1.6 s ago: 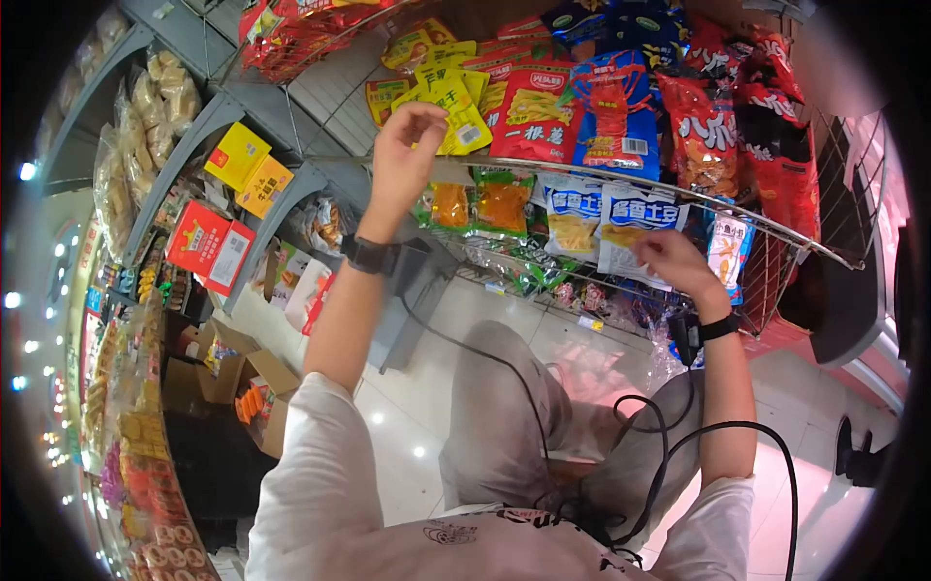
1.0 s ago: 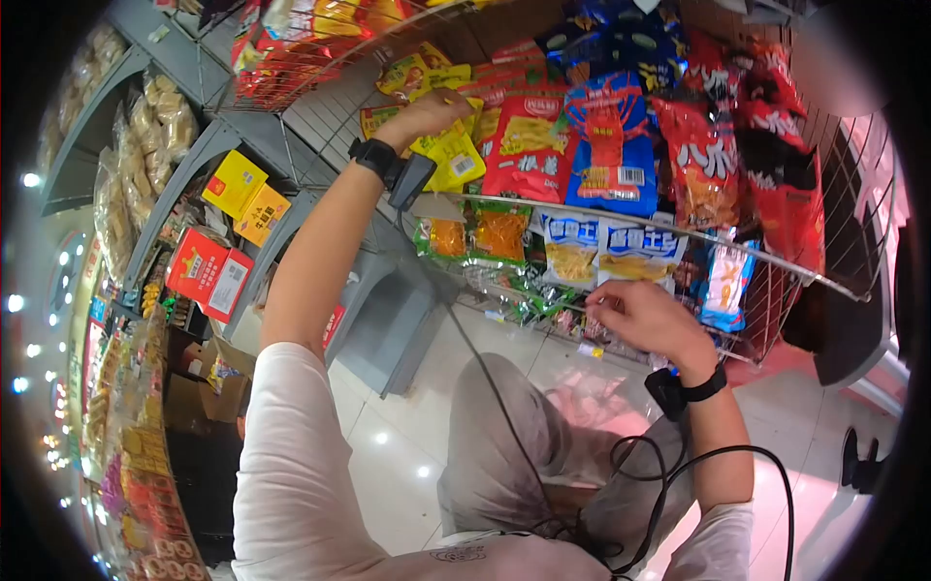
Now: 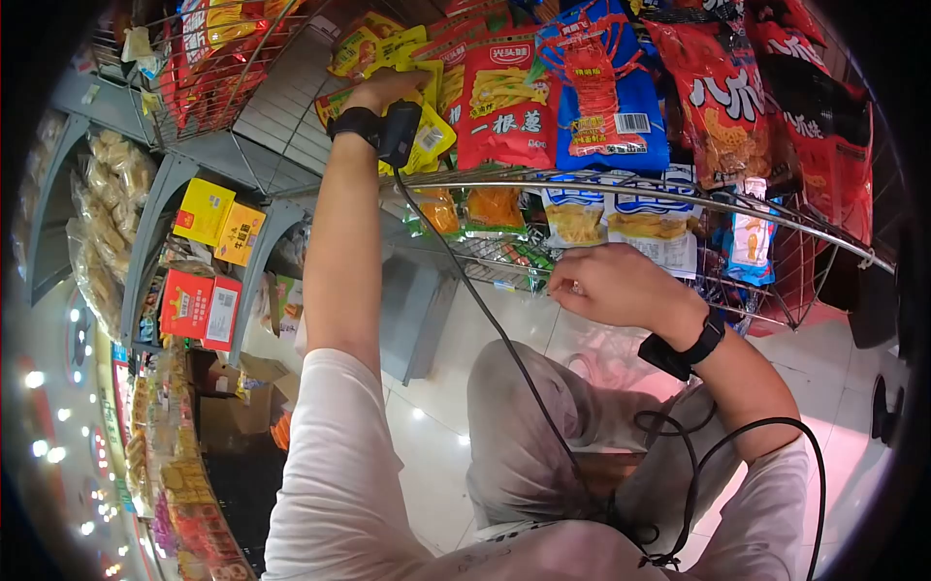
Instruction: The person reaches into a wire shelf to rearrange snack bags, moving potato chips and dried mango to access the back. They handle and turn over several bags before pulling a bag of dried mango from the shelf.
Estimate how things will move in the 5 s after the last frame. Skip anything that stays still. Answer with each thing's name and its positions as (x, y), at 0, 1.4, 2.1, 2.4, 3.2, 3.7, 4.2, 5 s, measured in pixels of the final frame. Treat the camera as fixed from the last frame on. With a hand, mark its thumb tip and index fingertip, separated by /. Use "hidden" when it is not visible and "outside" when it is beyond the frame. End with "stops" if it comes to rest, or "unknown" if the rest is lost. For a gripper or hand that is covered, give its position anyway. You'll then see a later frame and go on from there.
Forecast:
bunch of yellow dried mango bags: (425, 128) (441, 112) (427, 66) (426, 88) (428, 118) (427, 115) (425, 116) (405, 103)
left hand: (432, 84)/(420, 87) (442, 73)/(427, 72) (379, 23)/(363, 15) (398, 43)/(376, 29) (429, 69)/(422, 58) (437, 75)/(446, 62) (421, 77)/(416, 70) (400, 57)/(397, 54)
right hand: (568, 292)/(567, 290) (572, 324)/(573, 318) (579, 322)/(587, 317) (582, 323)/(588, 318) stops

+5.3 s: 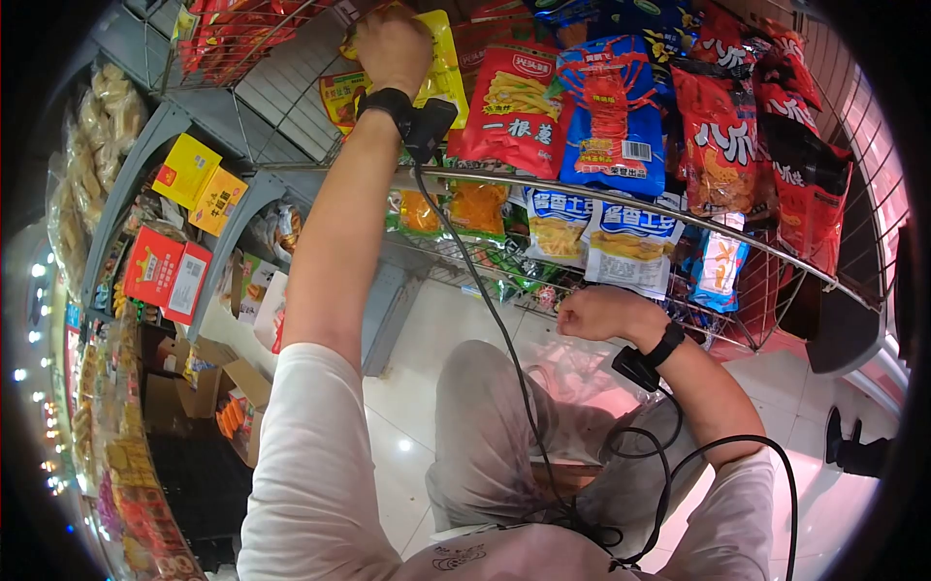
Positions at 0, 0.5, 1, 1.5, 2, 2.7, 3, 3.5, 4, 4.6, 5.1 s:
bunch of yellow dried mango bags: (435, 70) (432, 51) (445, 51) (502, 81) (504, 79) (488, 75) (471, 77) (488, 104) (489, 110) stops
left hand: (410, 21)/(402, 13) (371, 10)/(364, 5) (377, 3)/outside (455, 31)/(463, 34) (460, 34)/(465, 40) (436, 20)/(441, 14) (428, 12)/(436, 7) (466, 39)/(471, 38) (484, 45)/(488, 42) (460, 17)/(472, 13) (429, 153)/(447, 143)

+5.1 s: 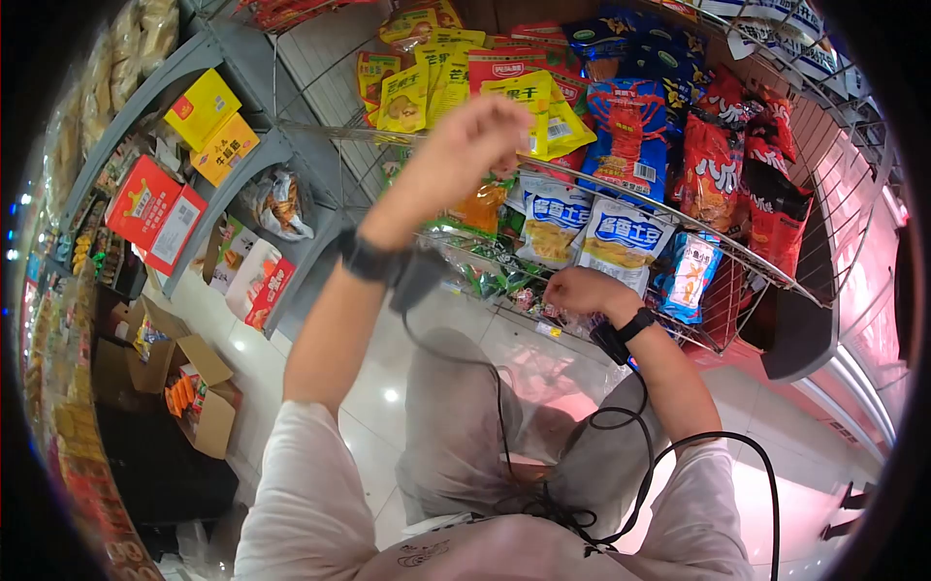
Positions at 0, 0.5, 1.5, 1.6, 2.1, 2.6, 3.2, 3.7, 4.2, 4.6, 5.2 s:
bunch of yellow dried mango bags: (532, 115) (532, 115) (510, 125) (505, 120) (479, 100) (491, 108) (526, 121) (514, 127) stops
left hand: (523, 132)/(532, 129) (558, 341)/(556, 333) (564, 359)/(562, 361) (562, 365)/(560, 366) (562, 378)/(565, 380) (554, 370)/(555, 371) stops
right hand: (553, 297)/(553, 301) (555, 210)/(553, 213) (505, 101)/(536, 60) (502, 97)/(527, 56) (474, 84)/(484, 36) (490, 118)/(486, 108) (536, 127)/(533, 72) (512, 123)/(514, 99) (509, 130)/(511, 104) (496, 94)/(500, 82) (501, 104)/(500, 86)

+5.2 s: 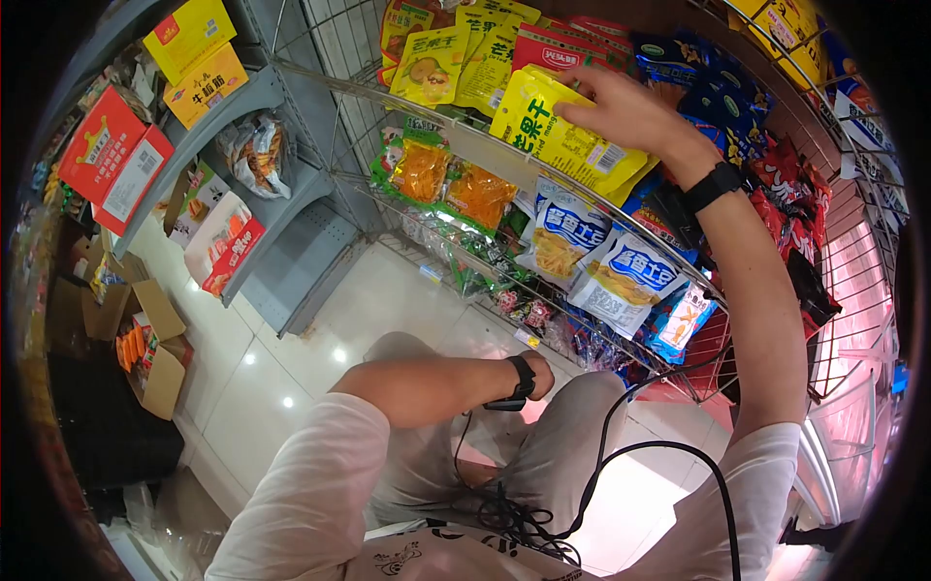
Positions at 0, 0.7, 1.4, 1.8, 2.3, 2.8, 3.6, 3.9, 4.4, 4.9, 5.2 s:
bunch of yellow dried mango bags: (566, 137) (571, 138) (568, 136) (566, 136) (558, 135) (557, 116) (426, 37) (424, 78) stops
right hand: (565, 104)/(564, 81) (566, 137)/(570, 112) (566, 130)/(566, 73) (577, 159)/(580, 108) (570, 154)/(569, 115) (578, 135)/(576, 97) (443, 31)/(452, 39) (460, 55)/(469, 64) (469, 23)/(468, 30) (437, 28)/(437, 28) (376, 192)/(379, 180)

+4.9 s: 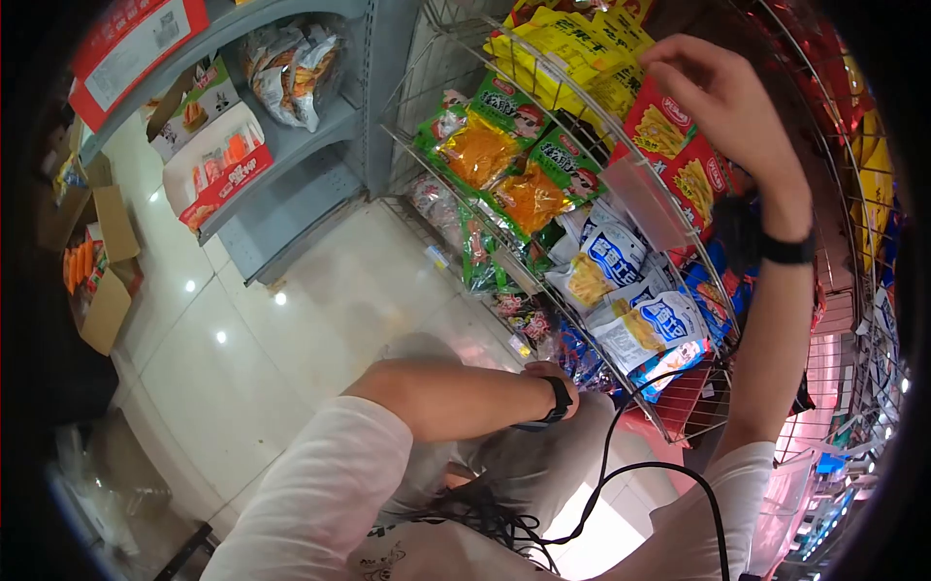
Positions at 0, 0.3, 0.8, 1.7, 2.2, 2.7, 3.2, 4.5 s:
left hand: (530, 407)/(526, 399) (530, 406)/(524, 392) (531, 419)/(532, 417) (520, 411)/(518, 409) (562, 379)/(554, 374) (575, 283)/(582, 264) (575, 263)/(572, 239) (644, 303)/(632, 301)
right hand: (671, 61)/(658, 54) (623, 238)/(625, 222) (548, 316)/(550, 307) (559, 295)/(554, 289) (560, 296)/(557, 279) (558, 294)/(556, 270) (560, 292)/(555, 292) (610, 324)/(609, 318)

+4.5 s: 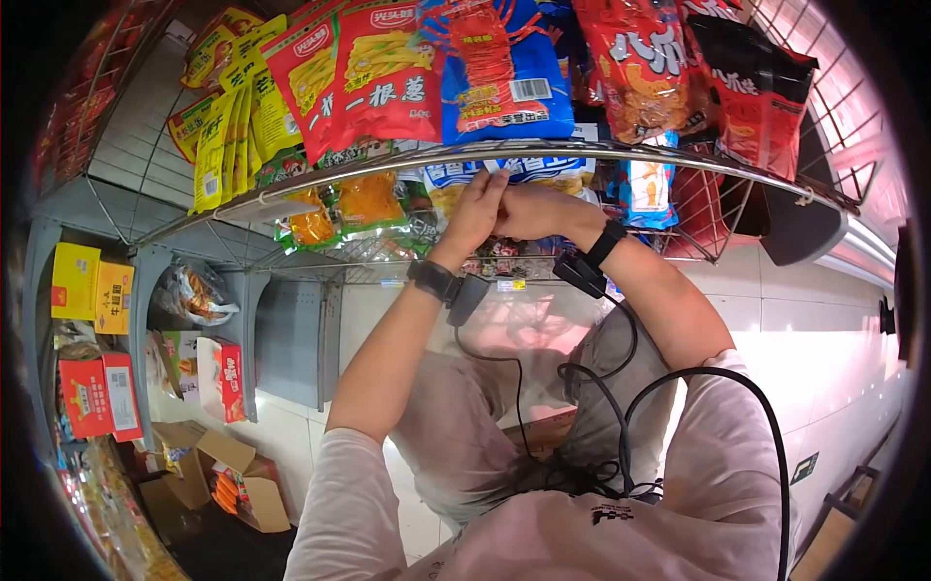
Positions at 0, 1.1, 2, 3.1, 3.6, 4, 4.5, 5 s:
white and blue potato snack bag: (553, 180) (517, 192) (523, 189) (532, 189) stops
left hand: (504, 173)/(504, 179) (489, 177)/(487, 179) (509, 200)/(501, 182) (504, 196)/(496, 185) (507, 198)/(497, 182) (500, 191)/(484, 170) (497, 186)/(482, 164) (483, 182)/(473, 164)
right hand: (491, 229)/(497, 217) (497, 149)/(509, 132) (514, 147)/(523, 131) (539, 136)/(547, 129) (555, 134)/(556, 129) (550, 131)/(554, 118) (546, 141)/(550, 128) (547, 145)/(555, 121)

